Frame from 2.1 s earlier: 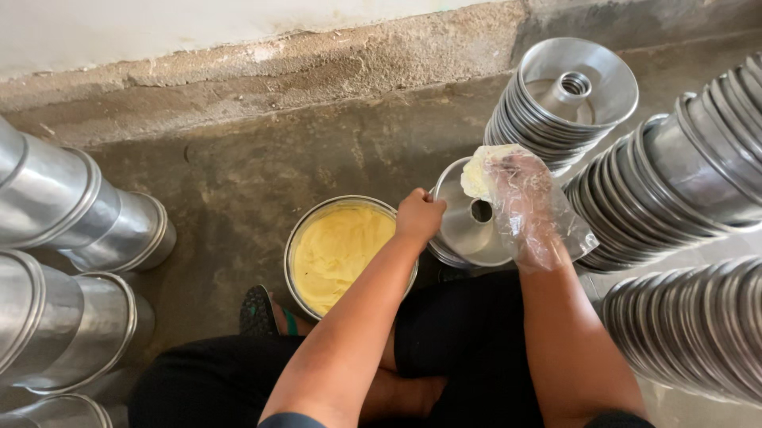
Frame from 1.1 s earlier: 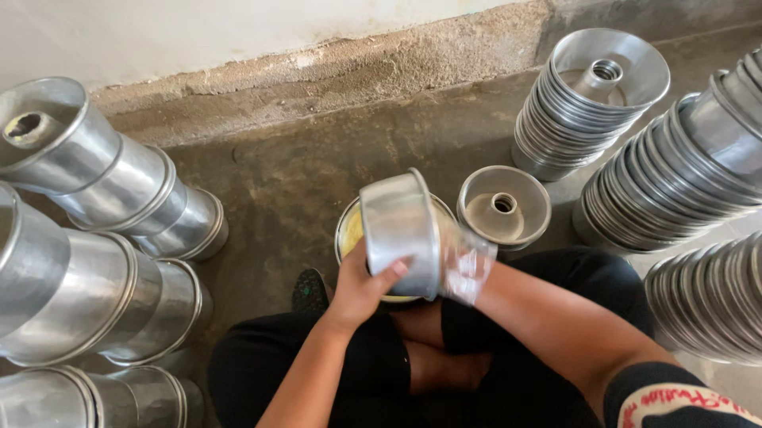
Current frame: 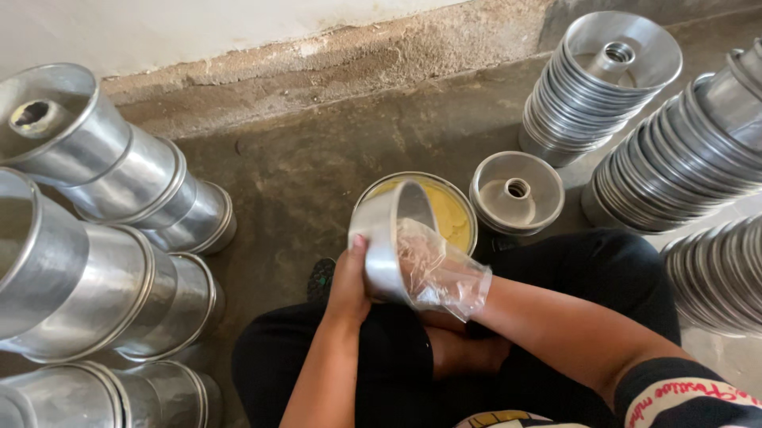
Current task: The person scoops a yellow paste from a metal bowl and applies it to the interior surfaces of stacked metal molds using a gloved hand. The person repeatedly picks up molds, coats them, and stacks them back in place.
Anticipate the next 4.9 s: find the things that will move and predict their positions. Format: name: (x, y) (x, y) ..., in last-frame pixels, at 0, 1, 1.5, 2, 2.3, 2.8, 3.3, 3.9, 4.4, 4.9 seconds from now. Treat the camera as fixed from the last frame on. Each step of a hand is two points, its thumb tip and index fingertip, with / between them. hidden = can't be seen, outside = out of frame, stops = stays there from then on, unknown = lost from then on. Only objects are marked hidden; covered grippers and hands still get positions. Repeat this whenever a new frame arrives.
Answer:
aluminium tube cake mold: (393, 243) (340, 197) (330, 215) (342, 219) (349, 223) (344, 230) (358, 219) (402, 254) (372, 228) (375, 240)
yellow greasing cloth: (405, 235) (402, 181) (422, 205) (329, 262) (341, 266) (327, 281) (350, 252) (377, 220) (383, 265) (379, 239)
left hand: (358, 237)/(377, 233) (341, 241)/(340, 221) (256, 245)/(288, 210) (262, 250)/(302, 216) (272, 247)/(308, 217) (280, 250)/(313, 225) (353, 259)/(359, 237) (334, 231)/(372, 225) (297, 244)/(341, 216) (326, 254)/(352, 233)
right hand: (394, 237)/(378, 226) (403, 182)/(397, 180) (414, 209)/(409, 211) (336, 285)/(327, 276) (352, 282)/(336, 275) (334, 305)/(322, 296) (360, 255)/(348, 245) (388, 231)/(378, 228) (368, 289)/(358, 278) (350, 276)/(344, 261)

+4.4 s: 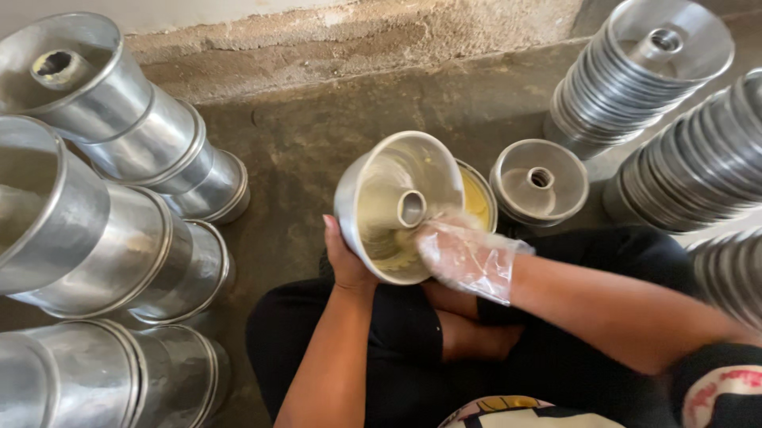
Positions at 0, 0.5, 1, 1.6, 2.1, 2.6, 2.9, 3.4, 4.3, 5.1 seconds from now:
aluminium tube cake mold: (399, 207) (400, 219) (399, 223) (445, 178) (446, 196) (444, 199) (419, 196) (430, 226) (415, 201) (377, 191)
yellow greasing cloth: (413, 241) (411, 216) (409, 227) hidden hidden hidden (426, 216) (431, 187) (431, 194) (419, 203)
left hand: (323, 216)/(368, 192) (352, 229)/(378, 210) (333, 211)/(376, 205) (409, 168)/(425, 176) (420, 207)/(430, 198) (423, 218)/(426, 199) (373, 200)/(396, 190) (363, 206)/(396, 196) (381, 212)/(402, 204) (319, 203)/(343, 185)
right hand: (397, 264)/(386, 253) (379, 251)/(373, 235) (389, 242)/(380, 241) (443, 159)/(432, 166) (436, 197)/(430, 187) (464, 156)/(442, 150) (419, 244)/(409, 228) (445, 214)/(432, 205) (417, 213)/(407, 205) (414, 223)/(409, 220)

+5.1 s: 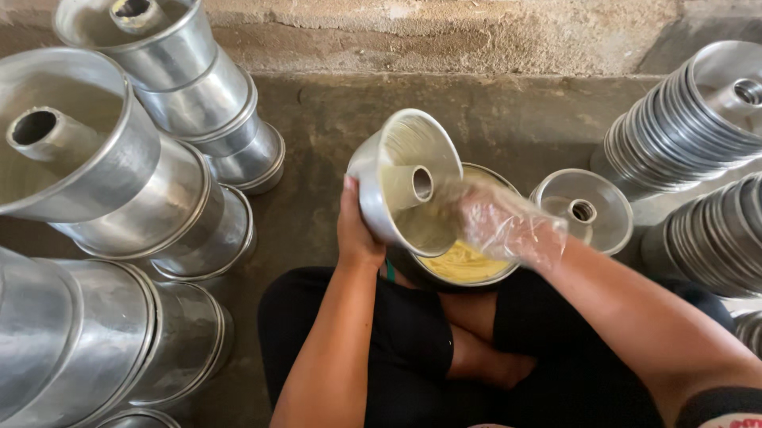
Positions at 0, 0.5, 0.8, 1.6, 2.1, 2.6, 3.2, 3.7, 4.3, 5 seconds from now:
aluminium tube cake mold: (406, 181) (386, 165) (352, 140) (331, 155) stops
aluminium tube cake mold: (736, 93) (736, 93) (736, 93) (736, 93) (736, 93) (736, 93) (698, 98) (577, 83) (549, 75) (533, 210)
stack of nested metal molds: (679, 128) (679, 128) (679, 128) (679, 128) (679, 128) (679, 128) (673, 137) (573, 122) (540, 123) (540, 123)
yellow greasing cloth: (448, 200) (430, 152) (378, 141) (339, 154) (511, 145) (673, 153) (657, 161) (620, 163) (587, 162) (517, 196)
left hand: (346, 181)/(372, 169) (311, 155)/(347, 143) (289, 147)/(300, 143) (296, 158)/(292, 159) (445, 150)/(452, 143) (657, 100)/(636, 105) (637, 103)/(616, 79) (523, 88)/(511, 64) (491, 68)/(479, 62) (482, 227)/(482, 189)
right hand: (439, 219)/(433, 215) (430, 174)/(424, 171) (373, 161)/(368, 162) (345, 158)/(344, 157) (508, 157)/(502, 146) (671, 146)/(678, 133) (660, 151)/(662, 139) (621, 155)/(622, 143) (593, 158)/(591, 146) (502, 205)/(501, 189)

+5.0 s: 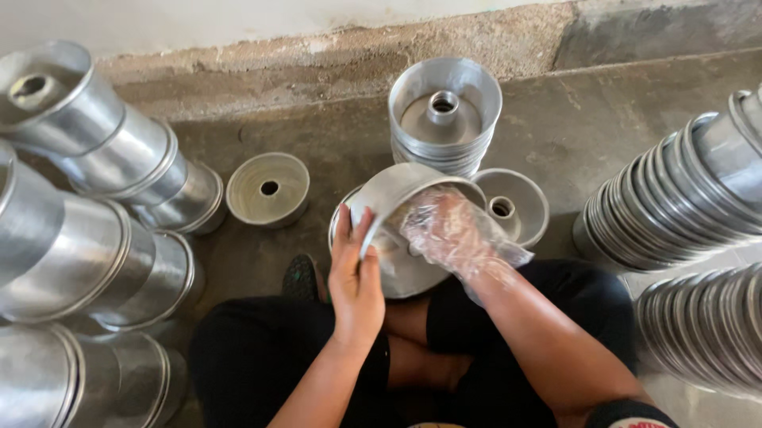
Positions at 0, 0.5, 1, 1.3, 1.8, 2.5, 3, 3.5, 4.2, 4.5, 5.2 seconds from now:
aluminium tube cake mold: (414, 228) (369, 241) (371, 215) (373, 236) (348, 215) (302, 185) (320, 193) (331, 218) (342, 214) (347, 215) (329, 199)
yellow greasing cloth: (421, 212) hidden hidden hidden hidden (395, 248) (402, 219) (345, 261) hidden hidden hidden
left hand: (372, 250)/(368, 214) (362, 246)/(364, 233) (307, 190)/(360, 202) (360, 248)/(355, 226) (328, 220)/(345, 206) (238, 222)/(265, 192) (245, 222)/(282, 190) (262, 227)/(298, 201) (278, 208)/(312, 194) (279, 203)/(314, 190) (269, 222)/(297, 201)
right hand: (406, 222)/(409, 207) (365, 251)/(357, 227) (361, 222)/(353, 202) (358, 213)/(351, 195) (358, 224)/(351, 209) (399, 256)/(393, 249) (407, 228)/(400, 217) (355, 265)/(354, 252) unknown

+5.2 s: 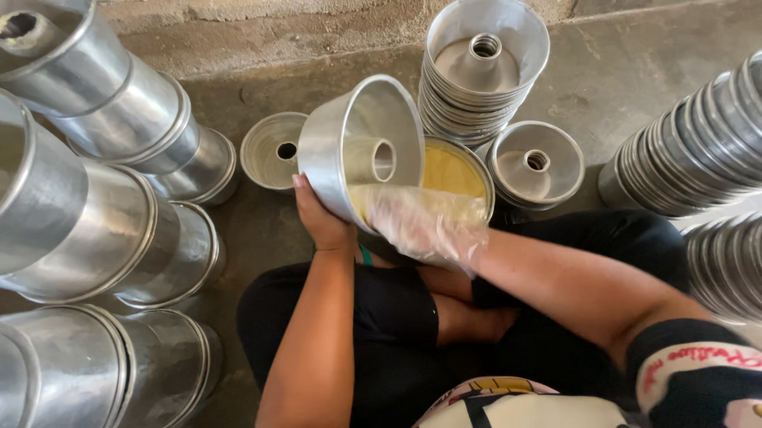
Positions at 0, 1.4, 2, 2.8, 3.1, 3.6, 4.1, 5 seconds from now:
aluminium tube cake mold: (361, 155) (384, 175) (388, 172) (372, 170) (376, 172) (343, 156) (368, 137) (273, 135)
yellow greasing cloth: hidden hidden hidden hidden hidden hidden (420, 88) (412, 121)
left hand: (299, 181)/(323, 159) (307, 159)/(349, 143) (307, 169)/(347, 151) (293, 181)/(333, 154) (295, 175)/(338, 149) (280, 177)/(306, 155) (376, 181)/(348, 142) (303, 159)/(282, 134)

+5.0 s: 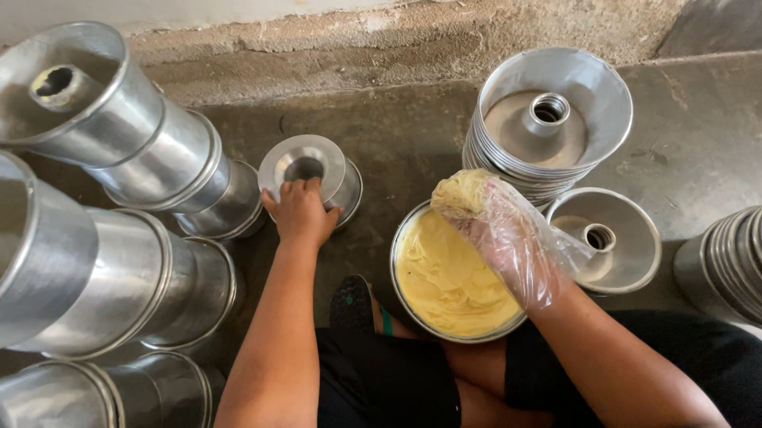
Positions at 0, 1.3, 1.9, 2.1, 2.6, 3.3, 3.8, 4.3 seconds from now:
aluminium tube cake mold: (310, 178) (293, 174) stops
aluminium tube cake mold: (554, 111) (554, 111) (546, 107) (540, 108) (560, 82) (444, 231) (363, 204) (365, 207)
yellow greasing cloth: (461, 195) (567, 147) (623, 129) (632, 126) (682, 114) (473, 281) (481, 239) (486, 258)
left hand: (337, 212)/(318, 184) (460, 134)/(447, 125) (481, 111)/(465, 103) (478, 112)/(463, 108) (487, 101)/(471, 84) (432, 266)/(417, 230) (312, 237)/(330, 211) (292, 238)/(314, 205)
right hand: (488, 187)/(470, 179) (603, 152)/(575, 142) (668, 128)/(630, 115) (679, 128)/(648, 108) (742, 127)/(683, 92) (439, 294)/(416, 283) (465, 241)/(454, 233) (469, 255)/(463, 252)

